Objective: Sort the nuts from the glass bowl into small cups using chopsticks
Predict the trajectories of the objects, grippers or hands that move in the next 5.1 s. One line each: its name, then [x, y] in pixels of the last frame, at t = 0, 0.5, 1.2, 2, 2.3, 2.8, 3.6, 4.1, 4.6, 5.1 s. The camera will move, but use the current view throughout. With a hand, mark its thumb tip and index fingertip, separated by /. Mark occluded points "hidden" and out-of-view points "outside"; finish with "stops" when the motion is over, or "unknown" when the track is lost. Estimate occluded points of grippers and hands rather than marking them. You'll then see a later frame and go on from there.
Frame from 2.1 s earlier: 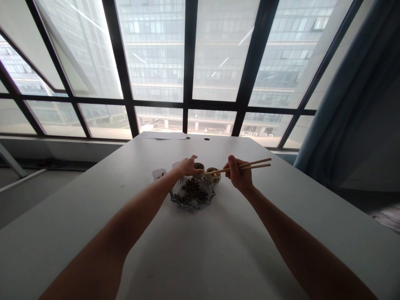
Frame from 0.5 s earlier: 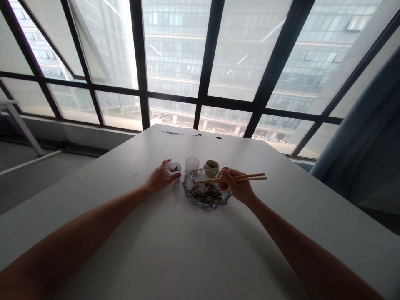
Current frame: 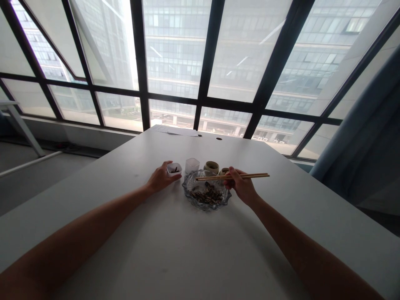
wooden chopsticks: [233, 177] [208, 169] [228, 185] [231, 177] [232, 177] [232, 178] [226, 164] [221, 179] [223, 180] [222, 184]
right hand: [229, 166]/[227, 175] [197, 160]/[199, 171] [215, 178]/[220, 190] [229, 167]/[226, 176] [230, 167]/[226, 176] [230, 167]/[227, 176] [216, 151]/[213, 166] [207, 171]/[212, 184] [210, 170]/[214, 186] [207, 174]/[213, 190]

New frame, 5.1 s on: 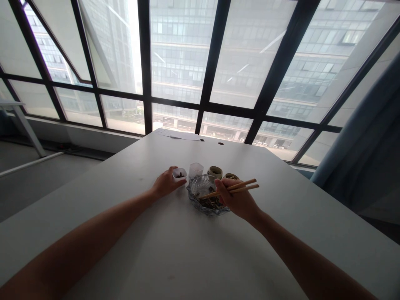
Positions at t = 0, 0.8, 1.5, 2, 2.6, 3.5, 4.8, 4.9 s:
wooden chopsticks: [229, 190] [238, 185] [243, 179] [221, 167] [245, 181] [238, 185] [255, 180] [255, 180]
right hand: [214, 180]/[219, 196] [225, 176]/[227, 189] [231, 168]/[229, 181] [211, 158]/[211, 170] [230, 175]/[237, 188] [223, 176]/[225, 188] [237, 171]/[241, 185] [239, 169]/[243, 184]

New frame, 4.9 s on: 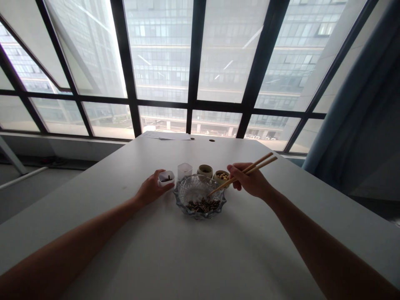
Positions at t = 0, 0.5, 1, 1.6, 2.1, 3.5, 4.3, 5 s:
wooden chopsticks: [243, 175] [238, 177] [240, 177] [240, 176] [239, 173] [221, 178] [226, 188] [235, 187]
right hand: [225, 165]/[231, 181] [223, 167]/[230, 184] [224, 169]/[231, 185] [228, 164]/[232, 181] [236, 161]/[238, 171] [212, 164]/[208, 178] [213, 183]/[220, 194] [222, 177]/[225, 193]

